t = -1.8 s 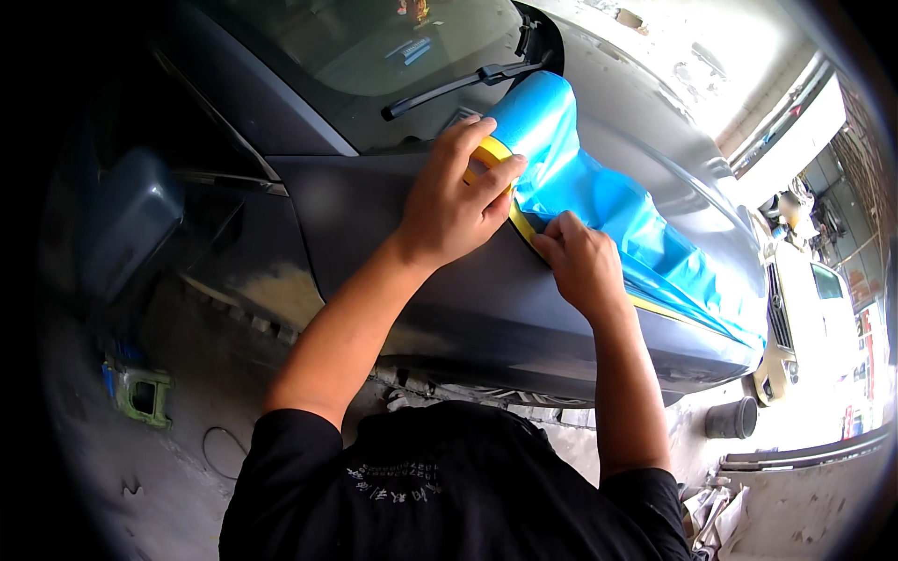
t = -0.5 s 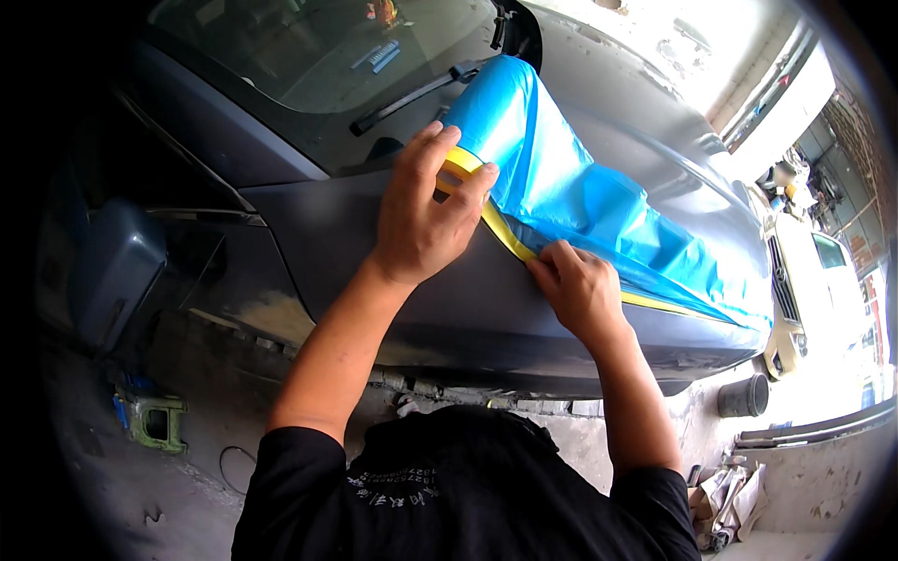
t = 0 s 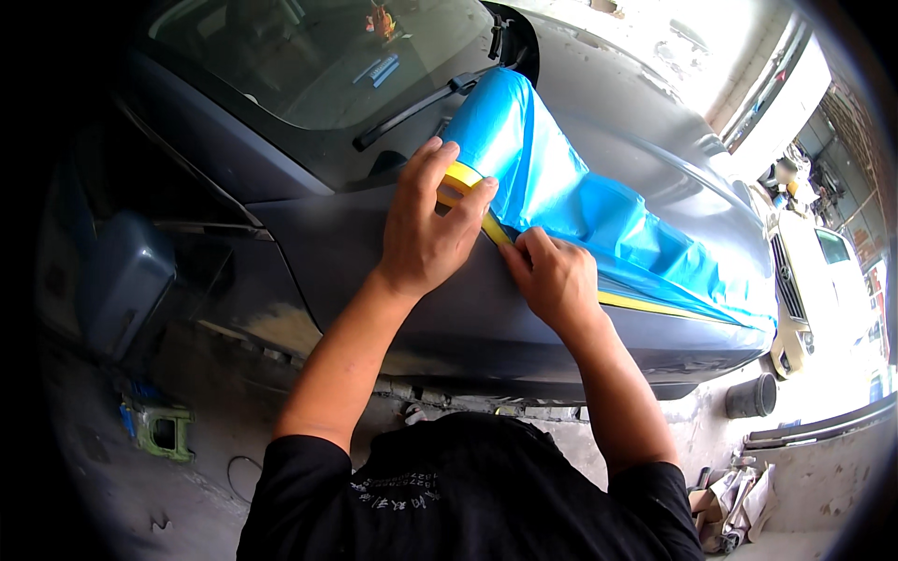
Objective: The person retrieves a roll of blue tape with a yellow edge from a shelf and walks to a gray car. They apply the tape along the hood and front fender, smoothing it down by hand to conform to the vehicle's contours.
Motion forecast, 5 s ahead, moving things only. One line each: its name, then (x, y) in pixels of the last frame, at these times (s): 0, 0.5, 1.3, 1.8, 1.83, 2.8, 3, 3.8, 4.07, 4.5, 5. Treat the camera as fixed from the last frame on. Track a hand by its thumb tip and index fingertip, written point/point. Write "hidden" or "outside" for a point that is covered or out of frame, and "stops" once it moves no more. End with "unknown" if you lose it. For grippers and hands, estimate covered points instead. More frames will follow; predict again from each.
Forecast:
roll of blue masking film with yellow tape edge: (481, 130) (484, 130) (468, 129) (469, 123) (464, 119) (472, 133) (469, 137) (451, 107) (455, 111) (465, 115) (452, 112)
left hand: (478, 199)/(496, 181) (477, 204)/(496, 180) (424, 150)/(437, 114) (462, 151)/(445, 112) (460, 151)/(446, 111) (462, 160)/(459, 125) (460, 143)/(455, 126) (439, 133)/(427, 113) (443, 135)/(429, 116) (455, 140)/(440, 119) (443, 134)/(427, 116)
right hand: (506, 248)/(526, 254) (493, 232)/(516, 239) (490, 229)/(514, 232) (489, 228)/(515, 231) (489, 228)/(515, 231) (465, 187)/(489, 196) (459, 178)/(481, 183) (456, 176)/(479, 182) (461, 179)/(487, 193) (443, 198)/(453, 182) (333, 268)/(330, 209)

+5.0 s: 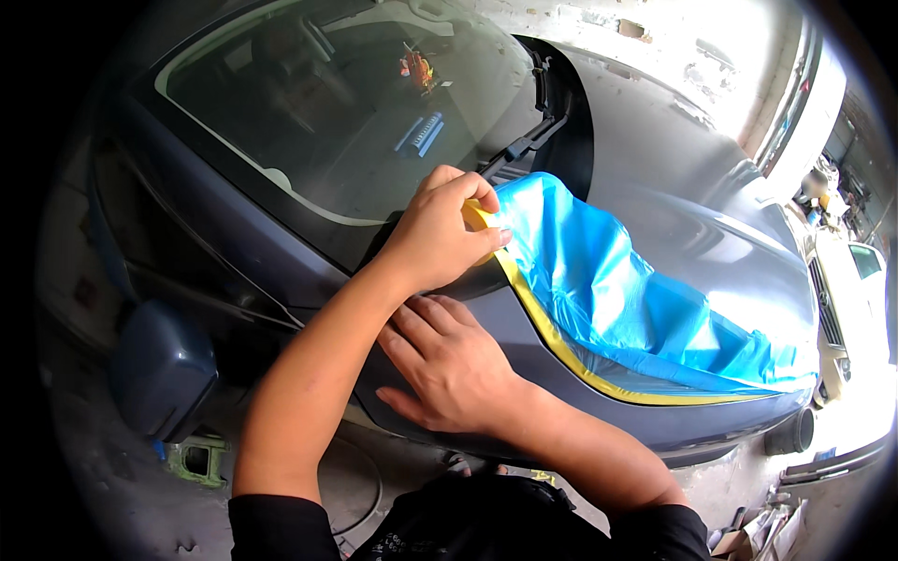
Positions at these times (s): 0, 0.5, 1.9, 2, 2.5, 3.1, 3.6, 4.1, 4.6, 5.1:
roll of blue masking film with yellow tape edge: (514, 205) (512, 204) (497, 201) (497, 203) (490, 193) (388, 198) (382, 208) (369, 210) (392, 219) (371, 211)
left hand: (505, 233)/(485, 209) (503, 239)/(489, 213) (478, 265)/(491, 237) (472, 265)/(492, 237) (453, 231)/(479, 209) (360, 256)/(378, 186) (366, 269)/(376, 204) (359, 272)/(371, 210) (414, 304)/(394, 229) (389, 277)/(371, 216)
right hand: (394, 392)/(387, 330) (524, 289)/(531, 291) (524, 285)/(520, 278) (525, 285)/(521, 278) (522, 286)/(524, 284) (523, 281)/(522, 276) (523, 282)/(515, 277) (527, 286)/(520, 281) (531, 298)/(524, 279) (521, 296)/(519, 283)

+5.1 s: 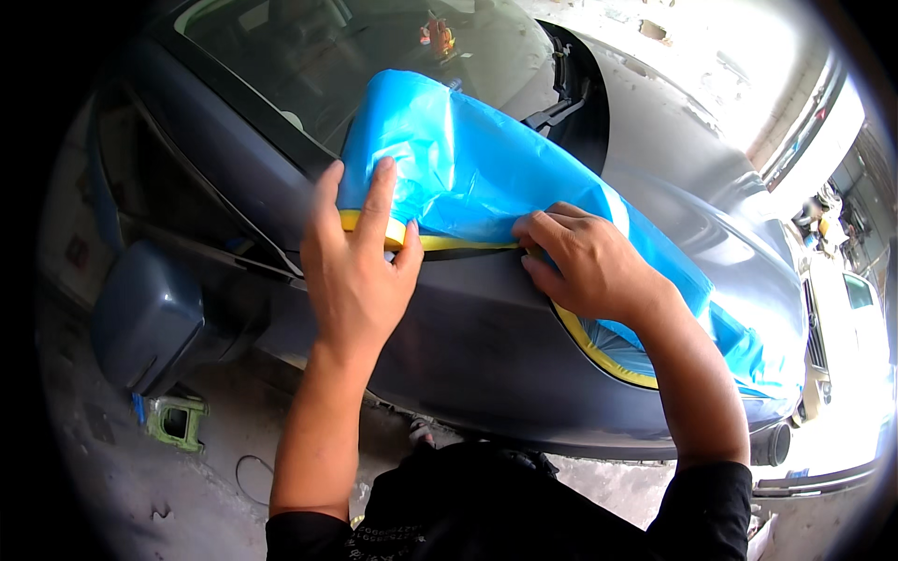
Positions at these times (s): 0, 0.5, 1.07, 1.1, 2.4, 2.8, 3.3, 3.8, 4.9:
roll of blue masking film with yellow tape edge: (390, 154) (378, 148) (386, 155) (385, 155) (391, 153) (389, 165) (386, 165) (389, 159) (318, 148)
left hand: (398, 226)/(392, 157) (385, 220)/(377, 153) (389, 235)/(389, 180) (389, 235)/(389, 180) (378, 231)/(386, 175) (379, 246)/(391, 199) (382, 243)/(393, 198) (377, 243)/(396, 190) (319, 253)/(283, 190)
right hand: (532, 260)/(531, 247) (531, 259)/(520, 251) (530, 261)/(515, 253) (530, 261)/(515, 253) (503, 261)/(510, 251) (497, 261)/(506, 251) (473, 261)/(496, 249) (426, 264)/(446, 252) (425, 256)/(447, 238)

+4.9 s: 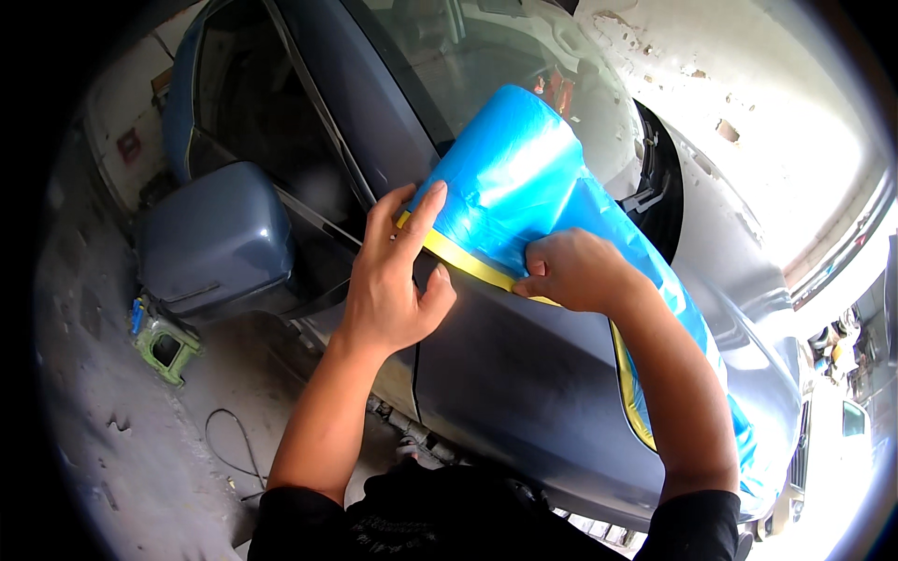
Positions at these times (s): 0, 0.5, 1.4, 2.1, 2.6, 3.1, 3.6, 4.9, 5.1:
roll of blue masking film with yellow tape edge: (484, 165) (466, 163) (462, 162) (448, 158) (436, 162) (437, 165) (439, 164) (421, 184) (421, 183)
left hand: (443, 256)/(444, 188) (435, 243)/(420, 193) (440, 241)/(412, 210) (432, 236)/(423, 217) (432, 235)/(444, 214) (441, 229)/(447, 211) (445, 225)/(458, 208) (431, 246)/(384, 236) (433, 244)/(385, 230)
right hand: (522, 291)/(541, 282) (515, 285)/(541, 275) (507, 281)/(524, 276) (497, 279)/(513, 265) (498, 276)/(510, 266) (495, 275)/(511, 266) (497, 277)/(512, 269) (497, 277)/(509, 267) (490, 274)/(507, 270)

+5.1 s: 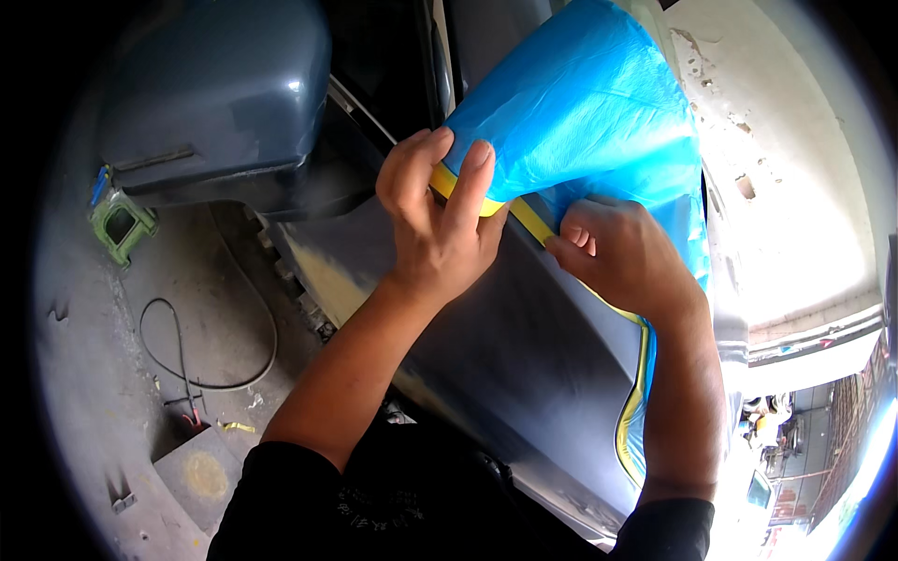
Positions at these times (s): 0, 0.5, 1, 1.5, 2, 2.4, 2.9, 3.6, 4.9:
roll of blue masking film with yellow tape edge: (539, 104) (537, 103) (545, 100) (537, 104) (532, 107) (534, 109) (524, 106) (513, 115) (455, 55)
left hand: (502, 181)/(484, 140) (490, 182)/(491, 142) (500, 178)/(491, 134) (496, 180)/(481, 134) (498, 183)/(477, 136) (501, 181)/(469, 130) (498, 186)/(466, 125) (495, 180)/(466, 120) (457, 132)/(391, 70)
right hand: (557, 243)/(575, 245) (550, 245)/(574, 241) (542, 236)/(571, 227) (544, 228)/(574, 227) (541, 240)/(580, 238) (570, 252)/(597, 251) (546, 229)/(571, 227) (527, 216)/(561, 215) (519, 201)/(562, 216)

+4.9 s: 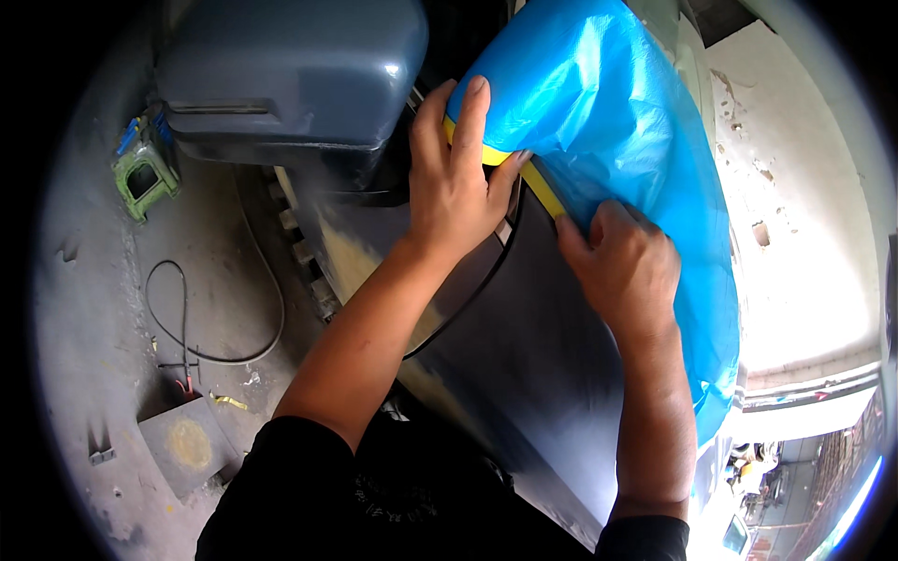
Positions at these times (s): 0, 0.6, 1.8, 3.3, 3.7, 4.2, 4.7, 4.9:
roll of blue masking film with yellow tape edge: (533, 76) (526, 83) (517, 79) (521, 80) (501, 72) (527, 100) (495, 79) (492, 82)
left hand: (520, 148)/(477, 78) (525, 151)/(488, 85) (525, 162)/(470, 96) (497, 177)/(471, 94) (452, 179)/(458, 95) (476, 259)/(467, 149) (437, 267)/(453, 141) (426, 271)/(446, 150)
right hand: (566, 221)/(602, 240) (559, 207)/(590, 213) (537, 176)/(568, 175) (479, 222)/(519, 177) (471, 206)/(509, 168) (489, 218)/(533, 201) (481, 191)/(513, 176) (485, 188)/(513, 177)

